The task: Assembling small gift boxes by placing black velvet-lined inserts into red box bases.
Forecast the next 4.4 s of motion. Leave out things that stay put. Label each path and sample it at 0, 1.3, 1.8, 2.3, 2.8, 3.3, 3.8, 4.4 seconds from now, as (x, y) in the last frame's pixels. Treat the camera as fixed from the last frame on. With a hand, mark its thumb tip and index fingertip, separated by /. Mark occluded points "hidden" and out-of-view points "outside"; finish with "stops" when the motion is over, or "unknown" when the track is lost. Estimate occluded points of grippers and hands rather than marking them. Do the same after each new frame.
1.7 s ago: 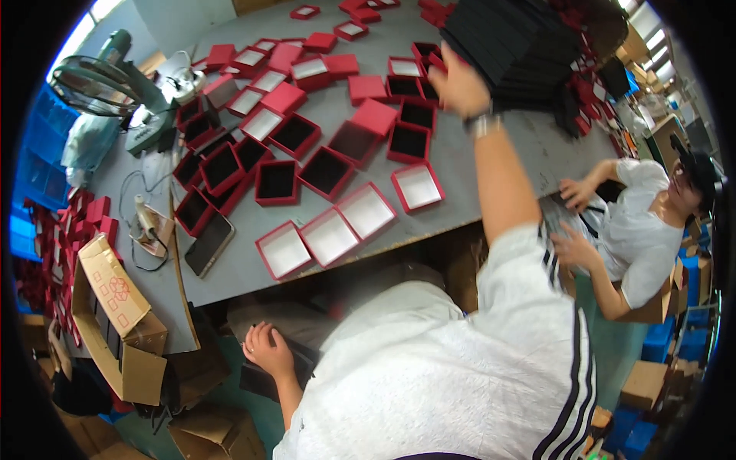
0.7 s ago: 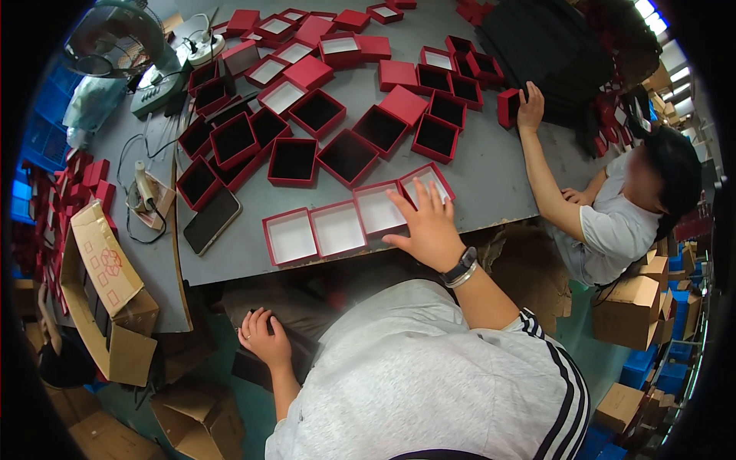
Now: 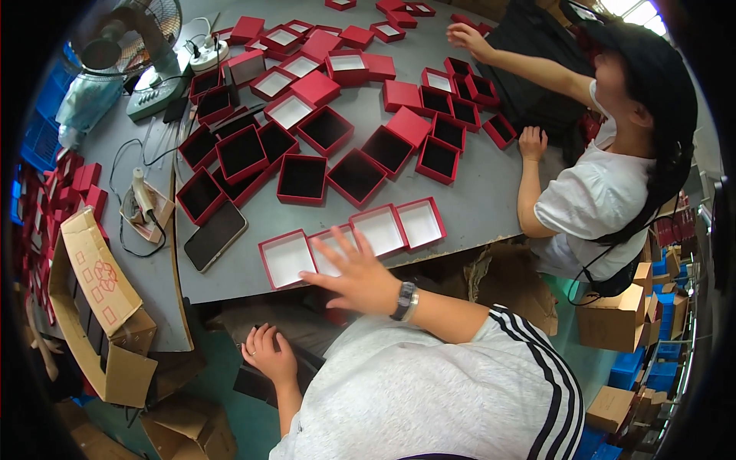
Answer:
red box base with white interior: (333, 248) (327, 234) stops
red box base with white interior: hidden hidden (430, 55) (412, 37) (391, 6) (391, 6) (387, 18) (341, 17)
stack of black velvet inserts: (274, 377) (267, 376) (261, 369) hidden hidden hidden hidden hidden
left hand: (278, 336)/(275, 330) (280, 333)/(276, 328) (283, 330)/(279, 326) (278, 346)/(268, 342) (278, 346)/(263, 341) (277, 341)/(263, 337) stops
right hand: (332, 303)/(304, 267) (292, 273)/(280, 253) (414, 132)/(426, 110) (415, 53)/(428, 41) (379, 62)/(386, 50) (399, 60)/(401, 51) (405, 55)/(412, 58) (358, 47)/(359, 43)

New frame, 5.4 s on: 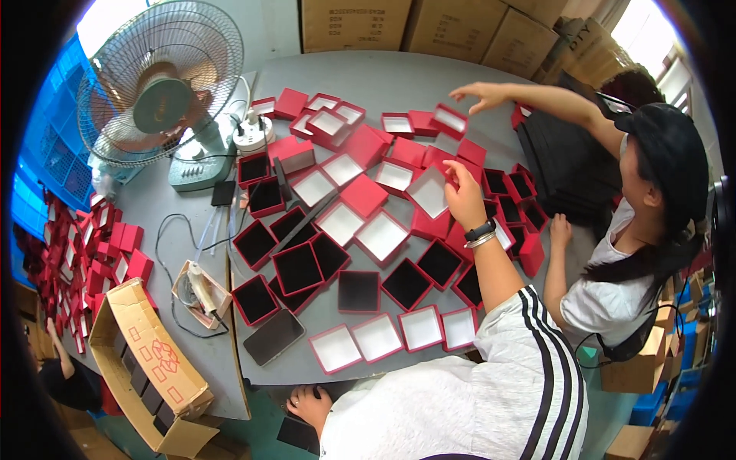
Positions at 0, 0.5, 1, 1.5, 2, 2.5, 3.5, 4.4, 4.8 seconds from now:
red box base with white interior: (431, 192) (501, 295) (488, 322) stops
stack of black velvet inserts: (301, 428) (306, 431) (320, 431) (331, 425) (331, 424) (339, 423) (334, 426) (330, 430) (329, 430)
left hand: (318, 389)/(312, 387) (313, 396)/(309, 393) (322, 395)/(317, 393) (329, 398)/(324, 390) (326, 399)/(325, 391) (355, 390)/(348, 384) (339, 389)/(321, 385) (342, 389)/(326, 388) (340, 389)/(326, 389)
right hand: (447, 184)/(446, 164) (516, 280)/(514, 269) (494, 317)/(498, 305) (346, 408)/(347, 397) (362, 410)/(357, 398) (385, 402)/(380, 393) (392, 397)/(385, 386) (391, 393)/(391, 387) (389, 384)/(389, 383)

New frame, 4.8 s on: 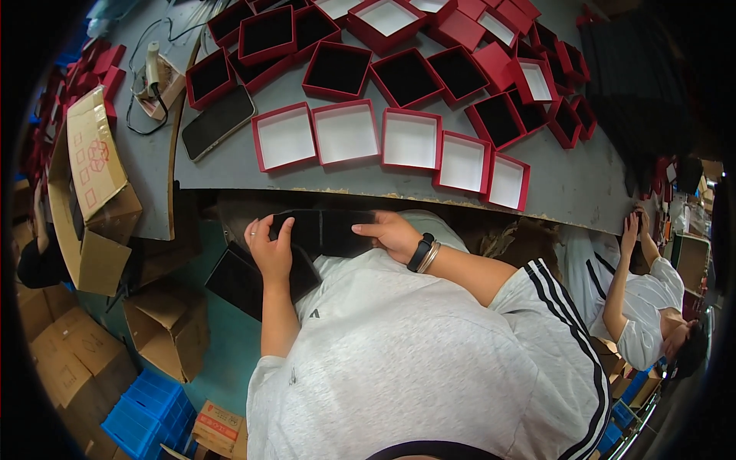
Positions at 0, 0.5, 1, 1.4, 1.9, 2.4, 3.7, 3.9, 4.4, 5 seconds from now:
red box base with white interior: (411, 140) (411, 140) (411, 140) (411, 140) (411, 140) (411, 140) (411, 140) (411, 140) (401, 152) (407, 148)
black velvet square insert: (347, 232) (349, 234) (351, 231) (352, 231) (354, 232) (377, 227) (400, 147) (404, 146) stops
right hand: (351, 227)/(353, 226) (353, 227)/(351, 225) (356, 227)/(349, 215) (357, 227)/(350, 209) (358, 228)/(351, 212) (380, 218)/(369, 209) (395, 189)/(395, 136) (402, 178)/(402, 127) (393, 180)/(399, 134) (401, 184)/(411, 141)

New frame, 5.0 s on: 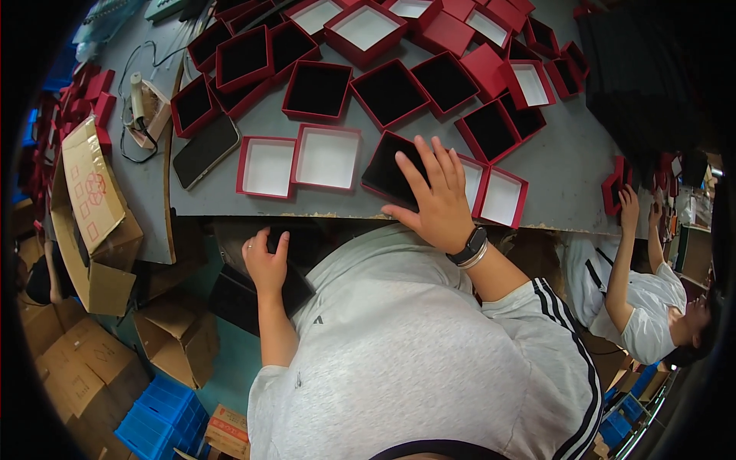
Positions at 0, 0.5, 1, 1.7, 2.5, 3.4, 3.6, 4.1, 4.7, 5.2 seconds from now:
stack of black velvet inserts: (262, 285) (263, 285) (263, 285) (257, 287) (277, 277) (253, 299) (263, 302) (273, 321) (255, 315) (416, 276)
black velvet square insert: hidden hidden hidden hidden hidden hidden hidden hidden (406, 273) (477, 177)
left hand: (285, 234)/(269, 230) (286, 234)/(270, 229) (285, 233)/(269, 228) (290, 231)/(274, 227) (204, 281)/(206, 258) (311, 340)/(324, 330) (296, 386)/(298, 373) (281, 328)/(263, 299) (235, 322)/(235, 302) (397, 267)/(418, 248)
right hand: (391, 204)/(397, 161) (398, 223)/(378, 187) (408, 217)/(402, 191) (402, 203)/(411, 154) (300, 286)/(268, 241) (237, 300)/(226, 276) (250, 294)/(233, 275) (304, 334)/(252, 317) (396, 286)/(380, 241) (480, 178)/(495, 155)

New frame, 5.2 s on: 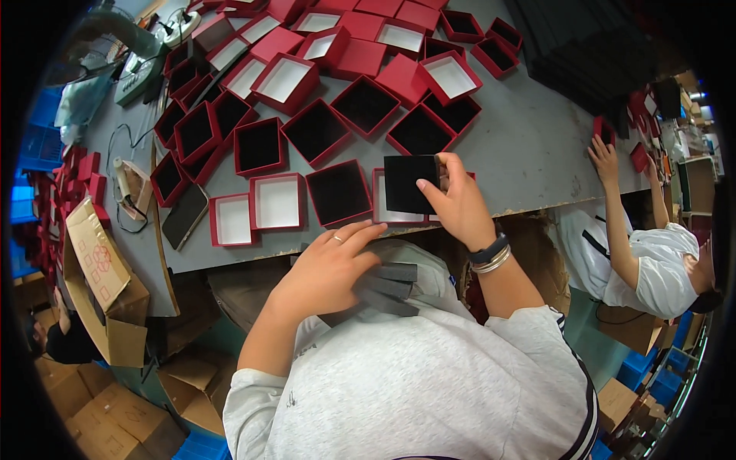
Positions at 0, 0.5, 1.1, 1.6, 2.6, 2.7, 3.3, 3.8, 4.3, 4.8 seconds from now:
red box base with white interior: (397, 201) (390, 200) (384, 195) (383, 191) (382, 201) stops
red box base with white interior: (462, 190) (462, 190) (462, 190) (462, 190) (462, 190) (462, 190) (462, 190) (462, 190) (445, 203) (446, 200)
stack of black velvet inserts: (377, 290) (383, 279) (377, 267) (373, 268) (288, 275) (268, 276) (232, 288) (275, 268) stops
black velvet square insert: (412, 184) (390, 193) (384, 194) (383, 191) (382, 201) stops
black velvet square insert: hidden hidden hidden hidden hidden hidden (377, 245) (456, 196) (453, 196) (448, 198)
left hand: (358, 285)/(373, 264) (368, 283)/(380, 255) (358, 279)/(368, 249) (356, 276)/(365, 248) (301, 290)/(286, 268) (284, 289)/(267, 269) (203, 307)/(212, 279) (255, 282)/(246, 259) (255, 274)/(247, 251) (260, 278)/(250, 255)
right hand: (421, 184)/(433, 157) (402, 195)/(413, 165) (399, 224)/(396, 192) (403, 235)/(403, 212) (339, 325)/(330, 275) (328, 306)/(319, 270) (387, 253)/(380, 209) (461, 174)/(460, 165) (430, 237)/(441, 192) (435, 237)/(442, 198)

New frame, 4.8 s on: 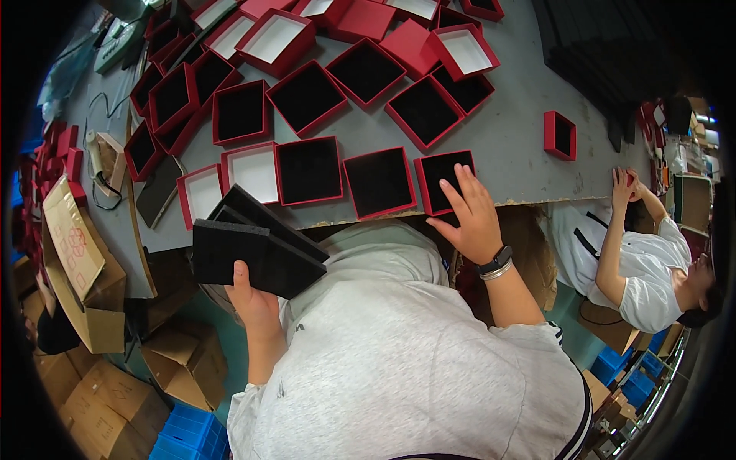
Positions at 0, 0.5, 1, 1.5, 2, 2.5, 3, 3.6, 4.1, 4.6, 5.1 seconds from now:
red box base with white interior: (309, 170) (309, 170) (309, 170) (309, 170) (313, 166) (508, 113) (544, 90) stops
red box base with white interior: (379, 183) (379, 183) (379, 183) (379, 183) (400, 180) (546, 115) (575, 110) stops
red box base with white interior: (445, 183) (449, 183) (445, 184) (502, 158) (592, 162) (592, 162) (592, 162) (592, 162) (592, 162) hidden hidden
red box base with white interior: (463, 52) (463, 52) (463, 52) (463, 52) (463, 52) (463, 52) (463, 52) (464, 117) (369, 186) (353, 180) (353, 180)
red box half: (409, 46) (409, 46) (409, 46) (409, 46) (409, 46) (409, 46) (409, 46) (409, 46) (409, 46) (419, 55) (429, 77)
stack of black velvet inserts: (256, 245) (257, 248) (252, 248) (244, 250) (241, 263) (246, 252) (242, 257) (243, 258) (252, 255) (272, 254) (272, 242)
black velvet square insert: (309, 170) (309, 170) (309, 170) (309, 170) (313, 166) (511, 112) (548, 89) stops
black velvet square insert: (379, 183) (379, 183) (379, 183) (379, 183) (400, 180) (548, 114) (578, 109) stops
black velvet square insert: (447, 181) (452, 183) (448, 184) (507, 158) (633, 183) (633, 183) (633, 183) (633, 183) hidden hidden hidden
left hand: (237, 262)/(227, 235) (234, 264)/(228, 236) (226, 264)/(230, 237) (220, 269)/(216, 241) (218, 280)/(220, 251) (227, 264)/(222, 239) (224, 272)/(218, 244) (227, 274)/(217, 247) (239, 271)/(226, 243) (264, 271)/(243, 242) (264, 261)/(249, 233)
right hand: (429, 221)/(442, 181) (451, 218)/(470, 196) (455, 217)/(459, 190) (494, 205)/(513, 150) (302, 199)/(300, 150) (498, 127)/(505, 102) (488, 89)/(505, 72) (441, 141)/(442, 124) (366, 224)/(368, 203) (424, 58)/(444, 43) (418, 89)/(447, 59)

